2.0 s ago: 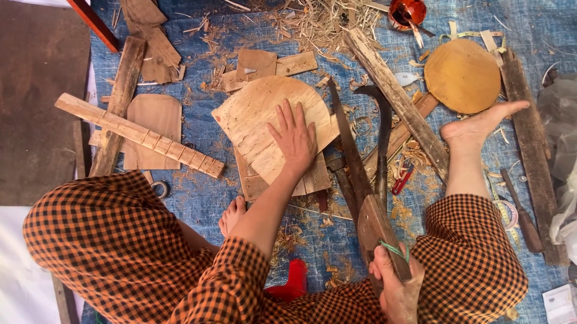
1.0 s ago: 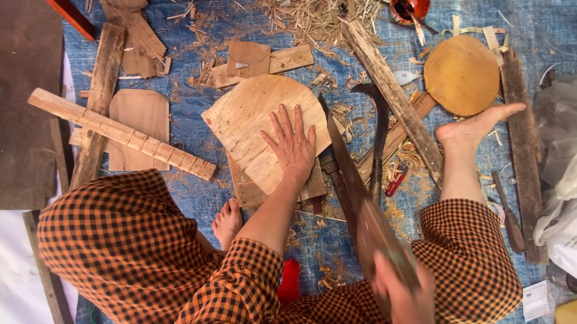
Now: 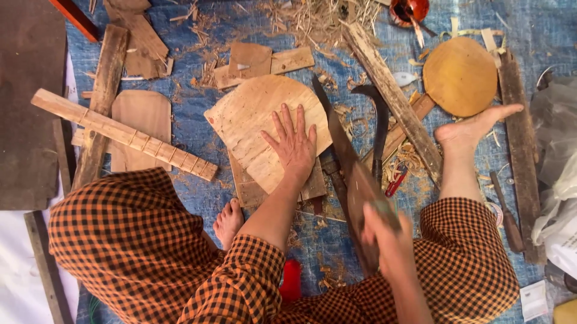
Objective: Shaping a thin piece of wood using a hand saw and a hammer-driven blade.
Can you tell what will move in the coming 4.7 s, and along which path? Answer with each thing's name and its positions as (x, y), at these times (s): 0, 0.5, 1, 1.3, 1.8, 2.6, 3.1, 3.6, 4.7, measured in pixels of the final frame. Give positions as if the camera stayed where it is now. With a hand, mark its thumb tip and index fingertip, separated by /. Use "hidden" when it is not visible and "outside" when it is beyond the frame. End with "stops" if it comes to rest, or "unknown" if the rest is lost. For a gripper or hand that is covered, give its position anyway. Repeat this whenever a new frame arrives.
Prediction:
hand saw with wooden handle: (350, 167) (363, 203) (373, 226) (352, 178) (362, 209) (349, 170) (357, 205) (365, 222) (347, 161)

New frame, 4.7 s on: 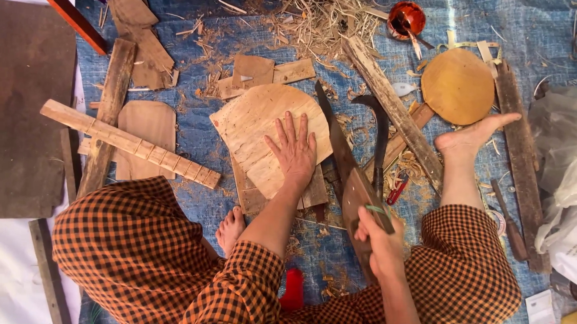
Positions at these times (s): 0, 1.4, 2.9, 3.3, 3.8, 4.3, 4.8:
rounded pale wooden board: (271, 136) (274, 133) (270, 125) (277, 128) (279, 131) (278, 136) (300, 141)
hand saw with wooden handle: (348, 169) (354, 185) (343, 190) (386, 173) (421, 157) (412, 164) (412, 164)
left hand: (313, 137)/(303, 115) (313, 133)/(302, 112) (298, 128)/(284, 107) (301, 130)/(289, 109) (273, 160)/(253, 140) (247, 161)/(226, 150) (269, 163)/(256, 136)
right hand: (521, 121)/(484, 108) (521, 123)/(487, 109) (531, 123)/(501, 106) (550, 127)/(510, 108) (562, 131)/(515, 109) (505, 129)/(498, 100) (327, 181)/(340, 158)

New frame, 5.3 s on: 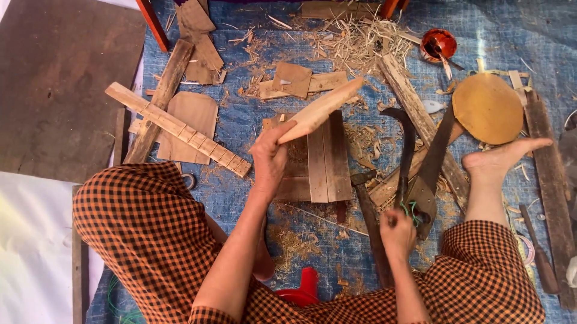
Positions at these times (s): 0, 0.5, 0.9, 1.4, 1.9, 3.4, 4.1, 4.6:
rounded pale wooden board: (317, 111) (308, 111) (311, 106) (318, 105) (333, 109) (326, 111) (328, 125) (320, 122)
long-handled hooked blade: (405, 169) (401, 171) (416, 143) (374, 141) (336, 154) (330, 155) (371, 62) (349, 51)
left hand: (286, 135)/(296, 125) (283, 133)/(278, 121) (284, 131)/(281, 122) (287, 138)/(290, 125) (292, 138)/(297, 124) (285, 143)/(291, 139) (293, 149)/(295, 145) (301, 111)/(296, 113)
right hand: (379, 214)/(388, 212) (382, 229)/(395, 225) (372, 216)/(383, 214) (357, 213)/(373, 185) (338, 209)/(352, 170) (336, 218)/(345, 174) (342, 114)/(360, 94) (324, 95)/(341, 96)

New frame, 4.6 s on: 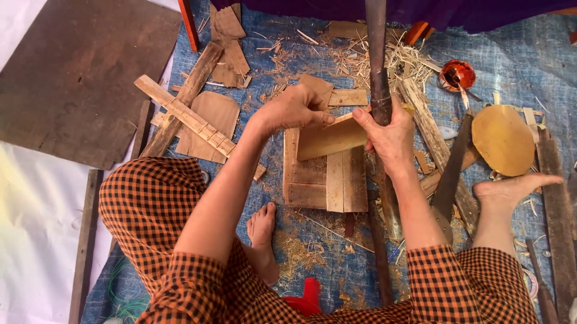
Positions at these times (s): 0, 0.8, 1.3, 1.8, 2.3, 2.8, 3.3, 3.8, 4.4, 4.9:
rounded pale wooden board: (347, 132) (342, 133) (350, 131) (355, 130) (351, 132) (356, 133) (355, 127) (365, 124) (360, 117) (362, 133)
long-handled hooked blade: (379, 72) (378, 72) (384, 70) (387, 68) (382, 69) (405, 76) (383, 181) (357, 186) (346, 164) (352, 171)
left hand: (330, 121)/(324, 123) (309, 112)/(309, 115) (333, 120)/(332, 108) (334, 122)/(324, 121) (334, 121)/(325, 120) (329, 138)/(331, 127) (328, 139)/(322, 141) (330, 139)/(327, 143) (322, 134)/(319, 136) (325, 142)/(334, 134)
right hand: (355, 107)/(369, 111) (354, 107)/(367, 111) (359, 107)/(372, 112) (360, 108)/(373, 116) (359, 106)/(370, 108) (380, 112)/(397, 99) (378, 224)/(380, 197) (355, 228)/(362, 201) (345, 169)/(344, 154) (349, 183)/(348, 172)

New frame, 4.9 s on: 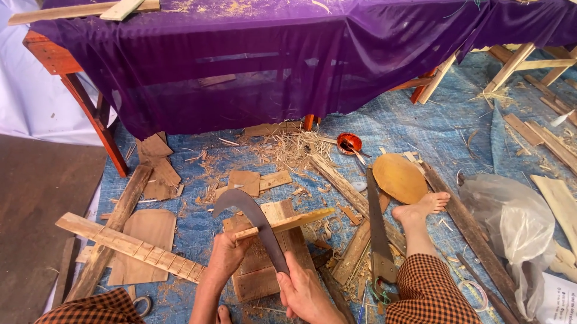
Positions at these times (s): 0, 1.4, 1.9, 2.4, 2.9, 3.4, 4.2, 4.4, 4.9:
rounded pale wooden board: (281, 224) (285, 221) (284, 228) (279, 217) (280, 217) (271, 209) stops
long-handled hooked blade: (279, 263) (279, 257) (272, 258) (273, 257) (281, 252) (276, 248) (270, 241) (270, 245) (273, 276)
left hand: (252, 242)/(258, 233) (253, 250)/(258, 240) (259, 239)/(249, 231) (256, 235)/(252, 234) (255, 233)/(247, 240) (249, 234)/(244, 214) (249, 235)/(252, 224) (250, 236)/(252, 221) (247, 235)/(244, 246)
right hand: (279, 275)/(277, 265) (274, 262)/(265, 252) (270, 264)/(264, 249) (272, 265)/(267, 245) (277, 260)/(270, 246) (274, 259)/(270, 246) (272, 249)/(268, 234) (269, 256)/(268, 234) (272, 262)/(290, 225)

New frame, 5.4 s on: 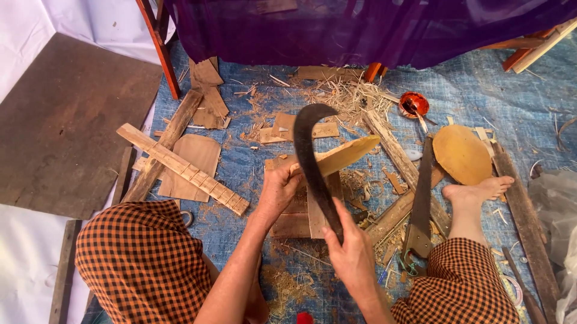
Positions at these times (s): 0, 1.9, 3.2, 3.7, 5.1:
long-handled hooked blade: (333, 221) (341, 209) (334, 225) (340, 225) (334, 206)
right hand: (324, 228)/(335, 199) (515, 167)/(506, 161) (491, 177)/(501, 182) (493, 152)/(505, 174) (332, 222)/(330, 211)

